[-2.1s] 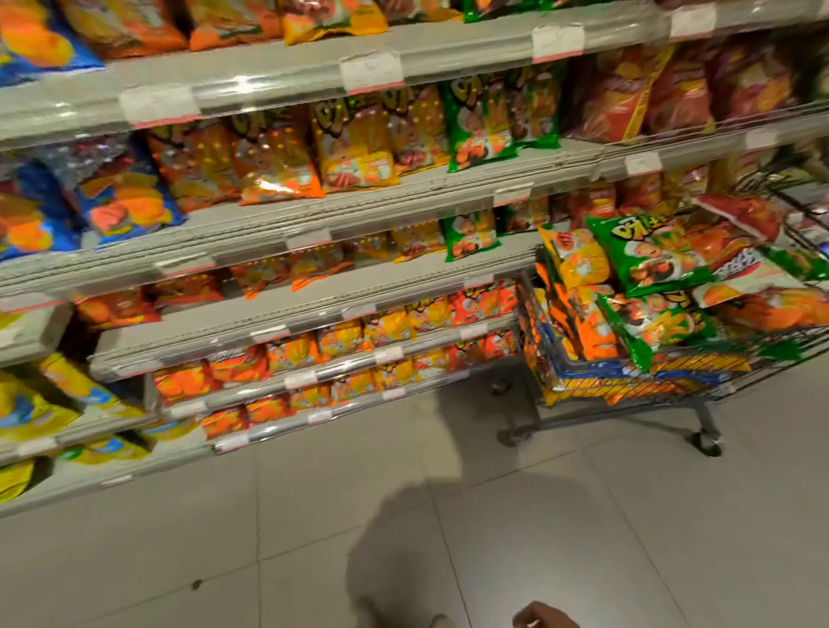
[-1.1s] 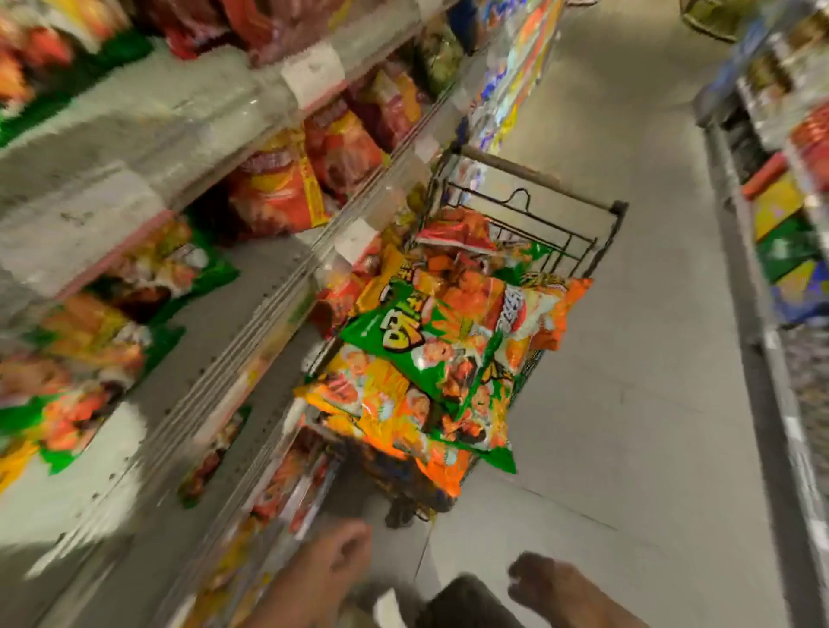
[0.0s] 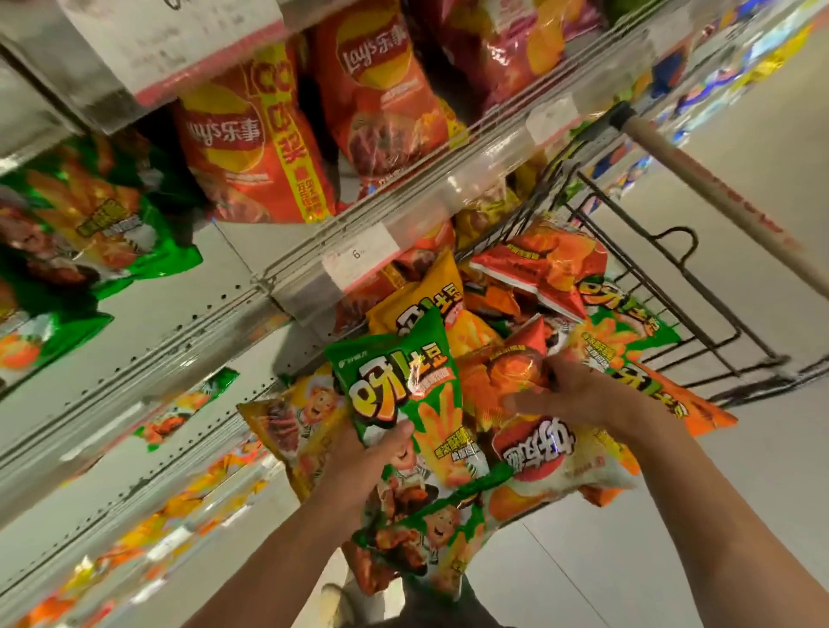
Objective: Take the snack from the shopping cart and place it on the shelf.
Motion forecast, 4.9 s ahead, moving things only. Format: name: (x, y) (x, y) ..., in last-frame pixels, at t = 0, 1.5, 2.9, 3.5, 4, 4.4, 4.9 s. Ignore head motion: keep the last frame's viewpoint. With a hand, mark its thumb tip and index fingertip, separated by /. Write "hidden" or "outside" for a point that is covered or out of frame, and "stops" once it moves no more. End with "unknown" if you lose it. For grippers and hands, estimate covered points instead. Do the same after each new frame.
green potato sticks bag: (412, 414) outside (151, 511) (123, 543) (226, 393) (262, 366) (267, 364)
orange and white ridged chips bag: (538, 427) outside (357, 515) (342, 550) (316, 520) (312, 510) (330, 492)
left hand: (413, 423)/(394, 403) outside (190, 527)/(176, 505) (171, 521)/(161, 509) (221, 367)/(230, 367) (266, 346)/(258, 345) (273, 338)/(262, 348)
right hand: (501, 397)/(536, 363) outside (289, 504)/(324, 438) (265, 553)/(315, 473) (257, 505)/(297, 450) (270, 488)/(303, 440) (270, 479)/(308, 424)

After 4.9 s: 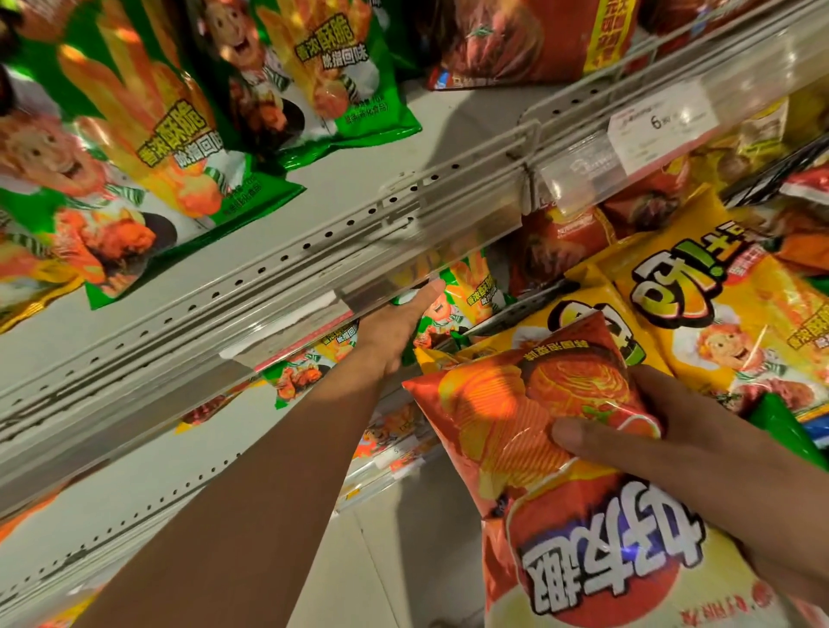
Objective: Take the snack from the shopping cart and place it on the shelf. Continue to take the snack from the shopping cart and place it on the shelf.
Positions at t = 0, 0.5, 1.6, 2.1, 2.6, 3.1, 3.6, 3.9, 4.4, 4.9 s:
green potato sticks bag: (456, 300) (480, 302) stops
orange and white ridged chips bag: (589, 499) (579, 549) (769, 434) (596, 403) (562, 415) (432, 411) (367, 456) (398, 459) (420, 454) outside
green potato sticks bag: outside outside outside (750, 601) (746, 595) outside (819, 587) (794, 459) (767, 447) outside
left hand: (447, 281)/(415, 305) (379, 381)/(365, 370) (637, 522)/(619, 437) (558, 522)/(519, 433) (524, 536)/(495, 450) (409, 537)/(401, 450) (353, 575)/(357, 489) (378, 582)/(379, 493) (383, 584)/(380, 492) outside
right hand: (570, 433)/(566, 370) (558, 474)/(568, 404) outside outside/(804, 487) (826, 625)/(815, 475) (729, 598)/(667, 457) (819, 606)/(701, 471) (747, 425)/(705, 322) (767, 368)/(755, 309) outside/(327, 563)

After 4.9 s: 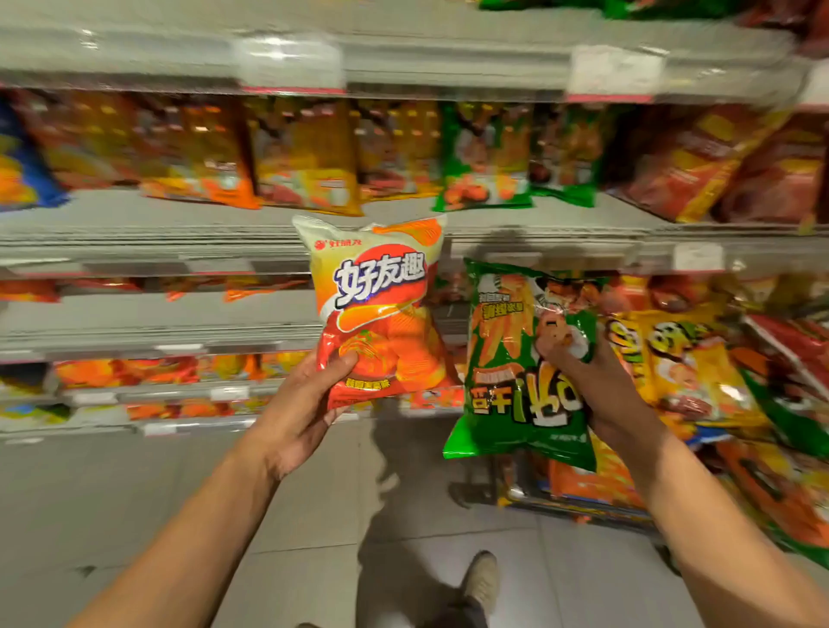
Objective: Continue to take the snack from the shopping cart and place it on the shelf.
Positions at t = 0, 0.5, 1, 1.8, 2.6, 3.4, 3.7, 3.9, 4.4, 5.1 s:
orange and white ridged chips bag: (382, 311) outside outside (7, 298) outside outside stops
green potato sticks bag: (531, 363) (145, 385) (52, 373) outside (27, 392) (171, 460) (287, 526) (359, 574) (447, 419) (469, 326)
left hand: (357, 357)/(366, 339) outside outside outside (19, 336)/outside (148, 397)/(164, 385) (277, 364)/(300, 355) (379, 513)/(408, 466) (425, 423)/(439, 403) (457, 340)/(452, 340)
right hand: (542, 344)/(549, 320) (161, 360)/(202, 332) (68, 355)/(97, 342) (17, 377)/(69, 365) (55, 380)/(93, 365) (189, 446)/(224, 416) (306, 509)/(321, 431) (375, 552)/(348, 457) (501, 391)/(519, 359) (491, 362)/(509, 337)

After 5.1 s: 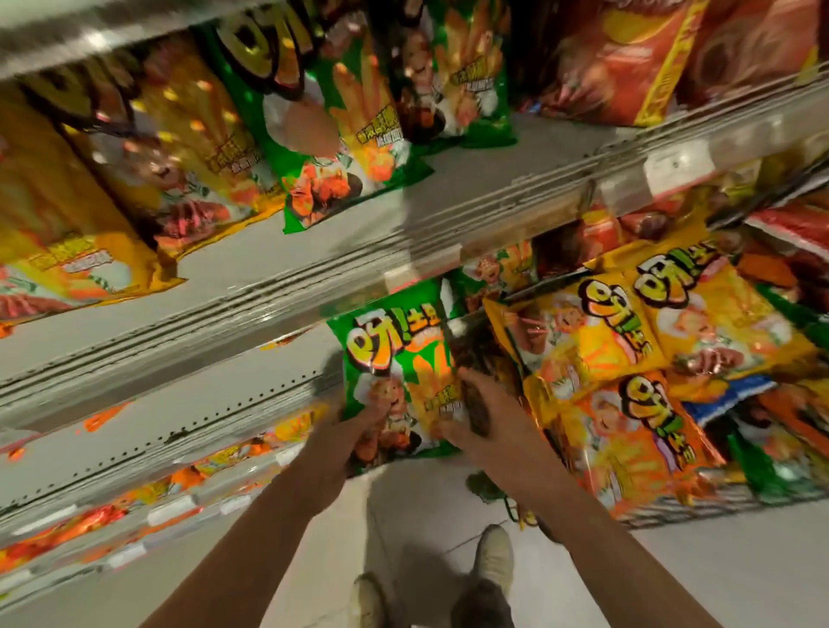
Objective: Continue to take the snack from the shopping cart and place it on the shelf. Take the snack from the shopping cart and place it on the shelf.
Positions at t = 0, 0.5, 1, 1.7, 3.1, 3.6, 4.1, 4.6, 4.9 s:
green potato sticks bag: (399, 375) (413, 305) (407, 307) (391, 305) stops
yellow potato sticks bag: (576, 334) (576, 334) (576, 334) (576, 334) (506, 418) outside hidden outside outside
orange potato sticks bag: (628, 438) (628, 438) (628, 438) (628, 438) (635, 461) outside outside outside outside
left hand: (392, 396)/(390, 388) (393, 304)/(394, 306) (397, 314)/(369, 308) (581, 353)/(562, 300) (560, 406)/(483, 346) outside unknown
right hand: (444, 417)/(459, 364) (422, 359)/(444, 316) (427, 359)/(451, 314) (716, 448)/(733, 420) (629, 475)/(625, 458) outside/(546, 612) outside outside outside

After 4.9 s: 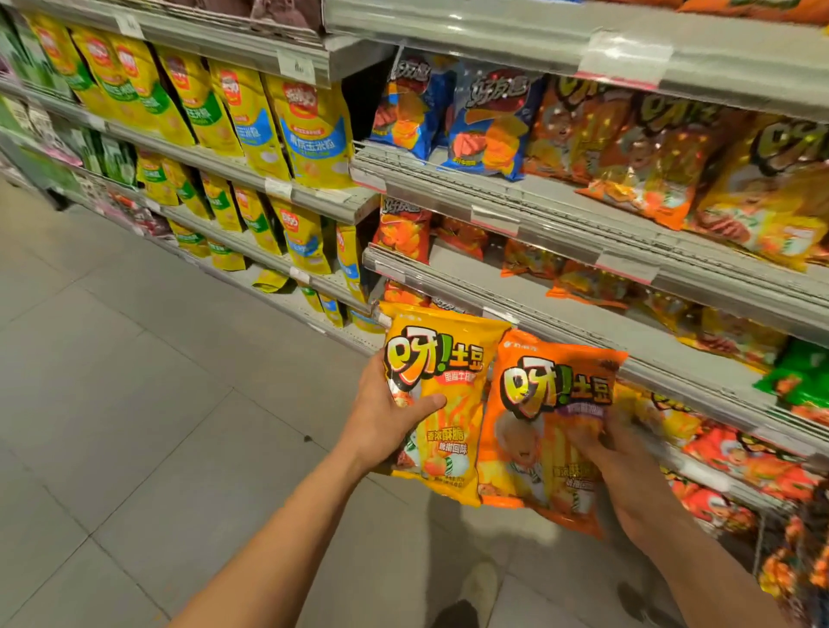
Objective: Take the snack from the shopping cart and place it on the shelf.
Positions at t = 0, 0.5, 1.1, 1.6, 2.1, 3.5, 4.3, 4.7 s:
yellow potato sticks bag: (438, 399) (423, 334) (389, 306) (410, 306) (423, 309) (652, 366) (744, 354) (742, 358)
orange potato sticks bag: (551, 425) (509, 355) (458, 330) (479, 322) (534, 267) (529, 284) stops
left hand: (444, 397)/(405, 355) (425, 325)/(400, 299) (389, 303)/(379, 279) (412, 308)/(396, 285) (423, 311)/(409, 286) (663, 373)/(654, 340) (741, 336)/(733, 340) (753, 331)/(736, 338)
right hand: (570, 421)/(569, 398) (520, 356)/(521, 339) (471, 332)/(472, 320) (491, 325)/(492, 315) (553, 269)/(558, 258) (688, 403)/(691, 386) (734, 396)/(761, 371) (723, 403)/(759, 368)

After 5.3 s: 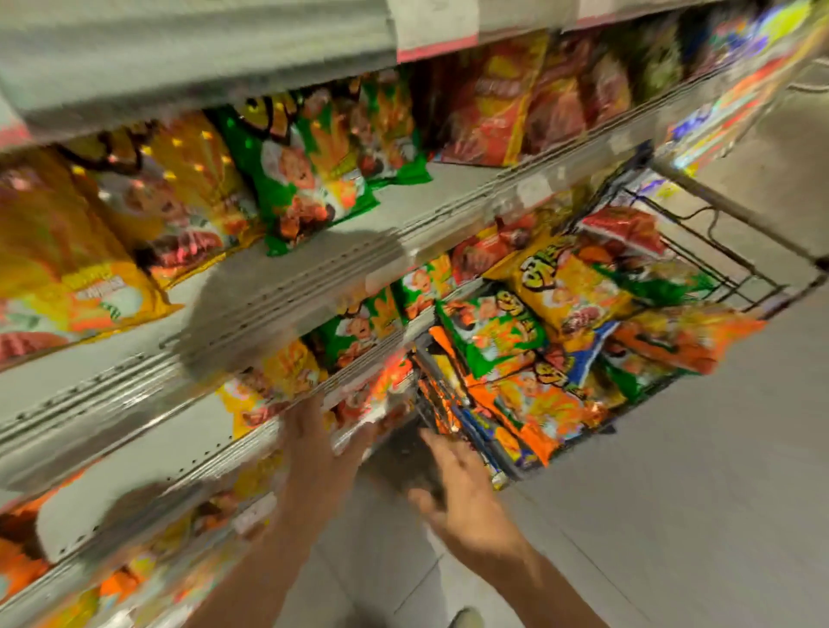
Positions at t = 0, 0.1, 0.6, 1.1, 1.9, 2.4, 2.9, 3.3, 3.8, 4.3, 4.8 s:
yellow potato sticks bag: (563, 291) (563, 291) (563, 291) (564, 284) (563, 304) (353, 624) hidden hidden hidden hidden hidden
red and white ridged chips bag: (624, 230) (624, 230) (624, 230) (623, 224) (654, 258) (529, 421) outside outside outside outside outside
left hand: (374, 423)/(342, 388) (413, 401)/(388, 368) (554, 309)/(527, 296) (577, 275)/(532, 298) (574, 307)/(537, 294) outside/(298, 601) unknown
right hand: (425, 480)/(436, 417) (481, 471)/(493, 416) (628, 332)/(629, 306) (662, 212)/(653, 236) (651, 261)/(663, 240) (509, 451)/(509, 377) outside outside outside outside outside

